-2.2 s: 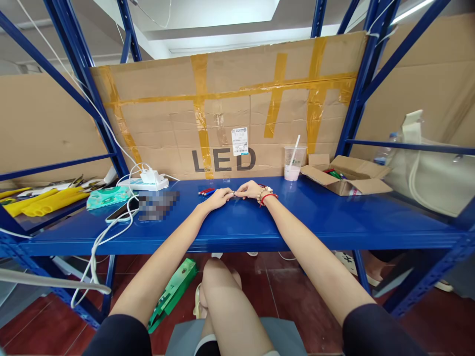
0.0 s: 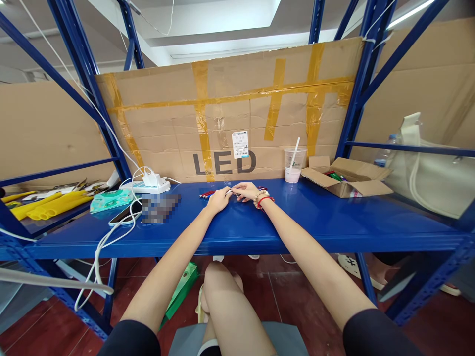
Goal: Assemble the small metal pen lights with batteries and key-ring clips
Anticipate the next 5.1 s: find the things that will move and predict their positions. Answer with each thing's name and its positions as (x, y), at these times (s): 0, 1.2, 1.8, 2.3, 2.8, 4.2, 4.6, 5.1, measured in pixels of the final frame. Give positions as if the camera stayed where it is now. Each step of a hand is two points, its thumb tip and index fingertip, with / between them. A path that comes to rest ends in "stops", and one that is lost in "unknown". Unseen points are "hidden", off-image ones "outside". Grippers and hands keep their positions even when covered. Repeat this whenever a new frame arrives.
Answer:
right hand: (230, 189)/(231, 189) (236, 181)/(234, 180) (234, 188)/(233, 187) (236, 194)/(237, 194) (237, 195)/(238, 196) (234, 191)/(236, 190) stops

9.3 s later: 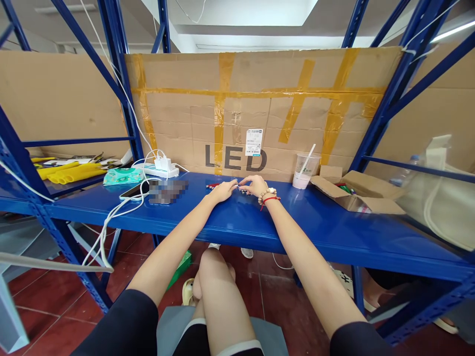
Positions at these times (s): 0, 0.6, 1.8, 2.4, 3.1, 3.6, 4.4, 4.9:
left hand: (237, 186)/(239, 188) (239, 189)/(238, 194) (245, 189)/(244, 195) (247, 191)/(242, 192) (244, 184)/(242, 188) (245, 186)/(242, 191) stops

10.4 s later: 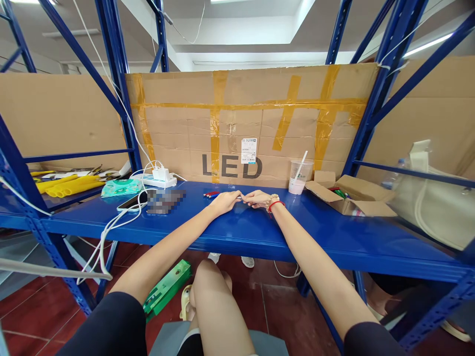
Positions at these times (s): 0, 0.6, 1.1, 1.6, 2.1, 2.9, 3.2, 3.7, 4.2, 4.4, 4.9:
small metal pen light: (241, 196) (237, 194) (233, 205) (229, 200) (229, 199) (229, 196) (229, 197) (232, 197) (230, 199) (229, 198) (235, 194)
left hand: (240, 200)/(242, 199) (237, 197)/(239, 200) (234, 205)/(234, 210) (230, 202)/(232, 206) (231, 200)/(233, 204) (229, 198)/(231, 199) (230, 199)/(232, 203) (231, 200)/(234, 203) (230, 200)/(232, 206) (228, 200)/(232, 202) (234, 197)/(237, 199)

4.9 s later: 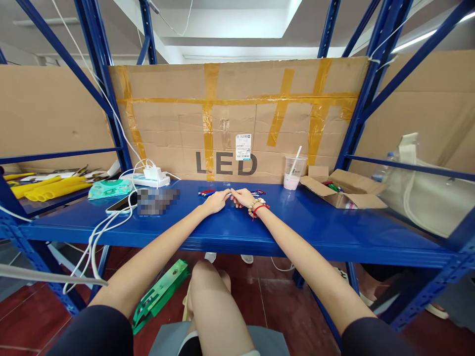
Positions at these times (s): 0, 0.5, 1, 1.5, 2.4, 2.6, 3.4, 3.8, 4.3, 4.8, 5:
right hand: (227, 188)/(232, 200) (230, 193)/(232, 193) (231, 196)/(234, 198) (231, 200)/(238, 204) (231, 194)/(229, 193) (231, 195)/(230, 193) (231, 199)/(233, 198) (230, 196)/(232, 198) (228, 195)/(230, 195) (229, 194)/(230, 196) (240, 186)/(239, 189)

